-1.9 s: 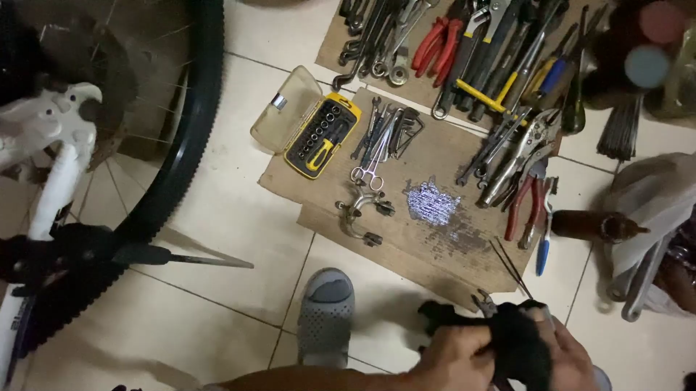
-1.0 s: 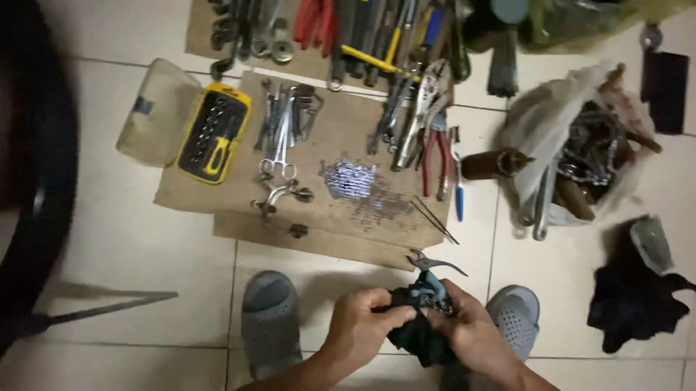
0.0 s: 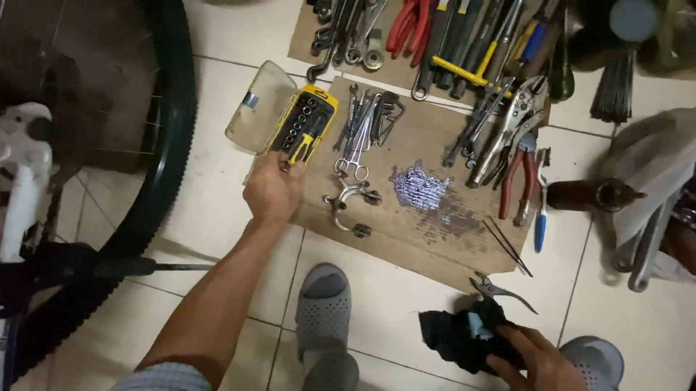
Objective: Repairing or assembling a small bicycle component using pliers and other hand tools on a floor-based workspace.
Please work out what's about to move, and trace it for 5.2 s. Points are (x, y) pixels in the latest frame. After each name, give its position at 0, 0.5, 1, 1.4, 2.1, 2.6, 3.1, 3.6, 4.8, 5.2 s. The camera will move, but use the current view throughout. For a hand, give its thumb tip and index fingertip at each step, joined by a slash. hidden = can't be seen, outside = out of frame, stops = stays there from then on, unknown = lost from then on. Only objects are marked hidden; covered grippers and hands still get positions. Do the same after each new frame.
yellow and black screwdriver handle: (304, 143) (305, 142) (306, 146) (310, 137) hidden hidden (353, 205) (474, 301) (524, 327) (523, 319)
left hand: (298, 165)/(283, 161) (304, 160)/(288, 160) (304, 161)/(280, 159) (293, 177)/(293, 145) (299, 157)/(315, 128) (304, 147)/(317, 116) (357, 195)/(347, 160) (367, 161)/(370, 174) (319, 113)/(320, 110) (330, 114)/(321, 114)
right hand: (492, 359)/(497, 322) (490, 359)/(494, 329) (486, 358)/(495, 325) (485, 360)/(491, 330) (486, 361)/(493, 334) (486, 363)/(493, 334) (463, 318)/(469, 283) (469, 327)/(458, 281) (531, 351)/(512, 315) (559, 347)/(512, 307)

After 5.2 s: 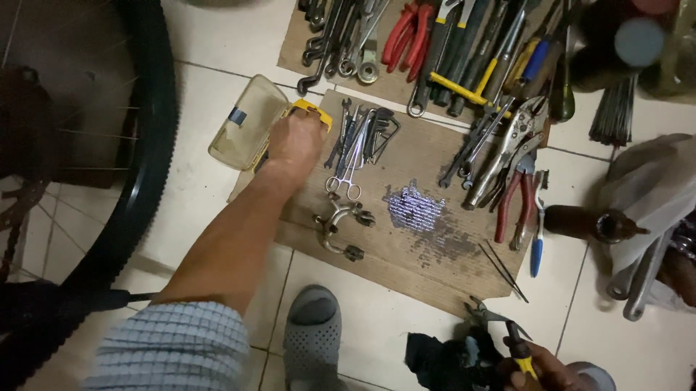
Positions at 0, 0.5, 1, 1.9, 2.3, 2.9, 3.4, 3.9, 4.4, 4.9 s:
yellow and black screwdriver handle: (521, 356) (519, 356) (517, 355) (509, 339) (518, 346) (528, 351) (509, 365) (482, 365) (475, 366) (497, 363)
small steel socket: hidden hidden hidden (482, 286) (492, 311) (490, 315) (478, 337) hidden hidden hidden
left hand: (322, 130)/(312, 129) (319, 126)/(319, 129) (319, 131)/(324, 118) (479, 299)/(485, 283) (483, 313)/(488, 303) (484, 314)/(489, 306) (477, 334)/(481, 328) (459, 347)/(459, 344) (427, 314)/(426, 310) (314, 212)/(314, 213)
right hand: outside/(509, 344) (523, 386)/(511, 345) (521, 375)/(510, 340) (499, 361)/(491, 316) (509, 370)/(497, 323) (509, 365)/(509, 327) (490, 371)/(490, 330) (493, 371)/(469, 339) (482, 378)/(468, 341) (518, 387)/(499, 347)

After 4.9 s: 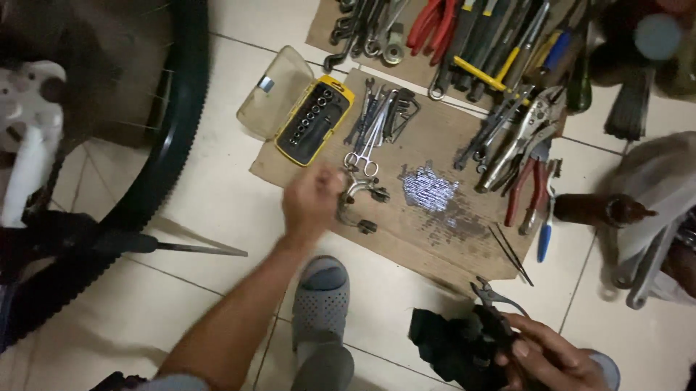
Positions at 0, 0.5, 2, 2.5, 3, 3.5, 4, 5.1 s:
yellow and black screwdriver handle: (500, 332) (517, 339) (510, 334) (431, 284) (419, 243) (330, 150) (322, 155) (284, 170)
yellow socket and bit case with clear lid: (311, 121) (311, 121) (315, 123) (315, 125) (300, 133) (289, 159) (283, 163) (264, 159)
left hand: (336, 176)/(335, 179) (297, 137)/(291, 125) (295, 158)/(282, 146) (303, 139)/(277, 150) (296, 155)/(267, 148) (285, 174)/(278, 173) (273, 171)/(270, 161) (256, 175)/(258, 167)
right hand: (520, 355)/(504, 318) (526, 349)/(516, 318) (520, 338)/(505, 307) (423, 266)/(407, 230) (401, 215)/(394, 188) (316, 162)/(316, 148) (331, 159)/(321, 151) (268, 188)/(271, 167)

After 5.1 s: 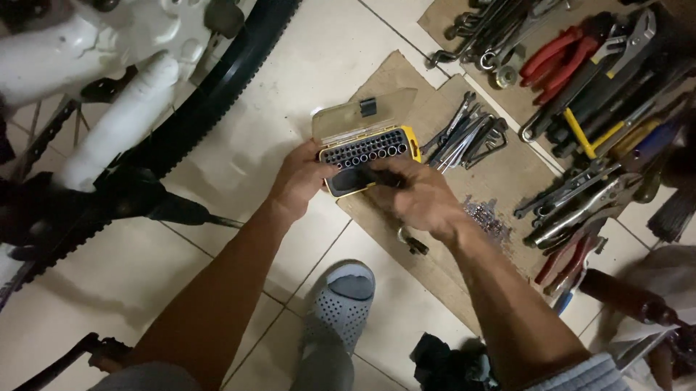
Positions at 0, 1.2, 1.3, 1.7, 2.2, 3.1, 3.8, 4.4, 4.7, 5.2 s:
left hand: (345, 167)/(342, 155) (351, 163)/(347, 147) (350, 163)/(348, 148) (351, 164)/(349, 153) (347, 161)/(344, 145) (355, 162)/(350, 153) (347, 154)/(342, 162) (344, 131)/(331, 137) (341, 131)/(333, 133) (342, 135)/(319, 138)
right hand: (368, 194)/(369, 167) (391, 179)/(385, 172) (395, 184)/(387, 173) (385, 196)/(377, 182) (373, 191)/(375, 177) (391, 177)/(389, 176) (371, 171)/(372, 171) (376, 191)/(377, 180) (374, 190)/(376, 181) (370, 186)/(374, 186)

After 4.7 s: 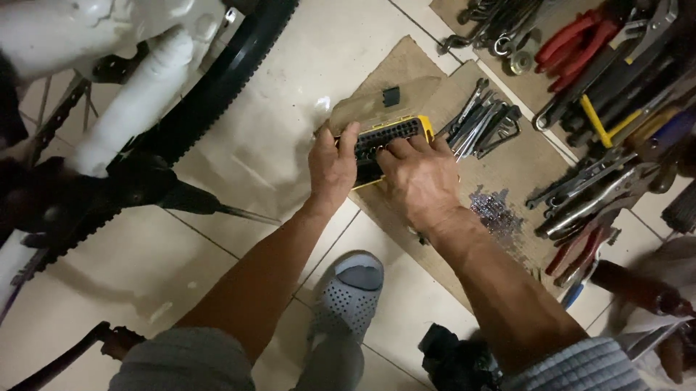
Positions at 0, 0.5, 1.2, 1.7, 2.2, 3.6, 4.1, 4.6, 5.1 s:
yellow and black screwdriver handle: hidden hidden (400, 172) (443, 238) (513, 285) (624, 355) outside outside outside
small steel socket: hidden hidden hidden hidden hidden (582, 326) (597, 379) (555, 376) hidden
left hand: (354, 117)/(344, 120) (354, 122)/(329, 126) (336, 149)/(328, 145) (451, 226)/(443, 188) (552, 315)/(555, 287) (566, 318)/(571, 312) (587, 371)/(585, 366) (551, 377)/(551, 377) (537, 374)/(509, 362)
right hand: (387, 178)/(389, 169) (383, 174)/(387, 175) (392, 180)/(391, 165) (442, 244)/(446, 218) (507, 297)/(506, 275) (620, 364)/(618, 336) outside/(606, 383) outside/(561, 377) outside/(528, 379)

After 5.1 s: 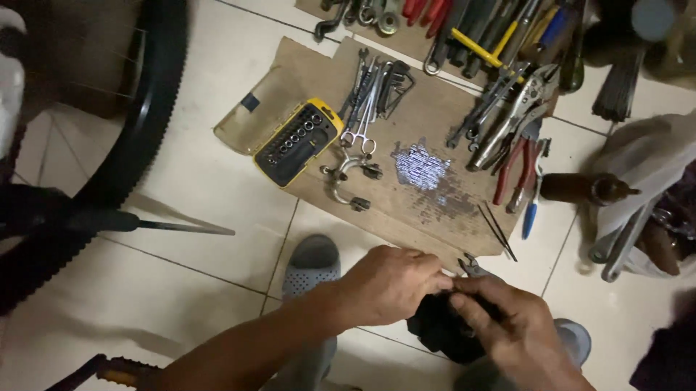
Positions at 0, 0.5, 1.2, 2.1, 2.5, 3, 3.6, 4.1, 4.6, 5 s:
yellow and black screwdriver handle: (465, 289) (462, 291) hidden (514, 290) (520, 295) (507, 294) (499, 296) (497, 277) (495, 275) (503, 283)
small steel socket: hidden hidden hidden (483, 256) (492, 262) (493, 267) (476, 271) (481, 251) (472, 249) (465, 245)
metal bicycle brake caliper: (349, 177) (349, 177) (349, 177) (349, 177) (349, 177) (349, 177) (349, 177) (355, 173) (373, 180) (422, 222)
left hand: (446, 283)/(423, 282) (438, 266)/(441, 275) (462, 275)/(464, 279) (477, 251)/(487, 245) (487, 252)/(493, 251) (495, 261)/(498, 260) (469, 264)/(462, 265) (367, 168)/(354, 163) (387, 172)/(388, 165) (439, 223)/(449, 204)
right hand: (455, 301)/(449, 293) (455, 298)/(447, 279) (470, 299)/(457, 300) (507, 304)/(509, 268) (509, 305)/(504, 274) (507, 301)/(493, 290) (486, 306)/(480, 281) (500, 291)/(491, 265) (493, 286)/(484, 262) (489, 285)/(486, 261)

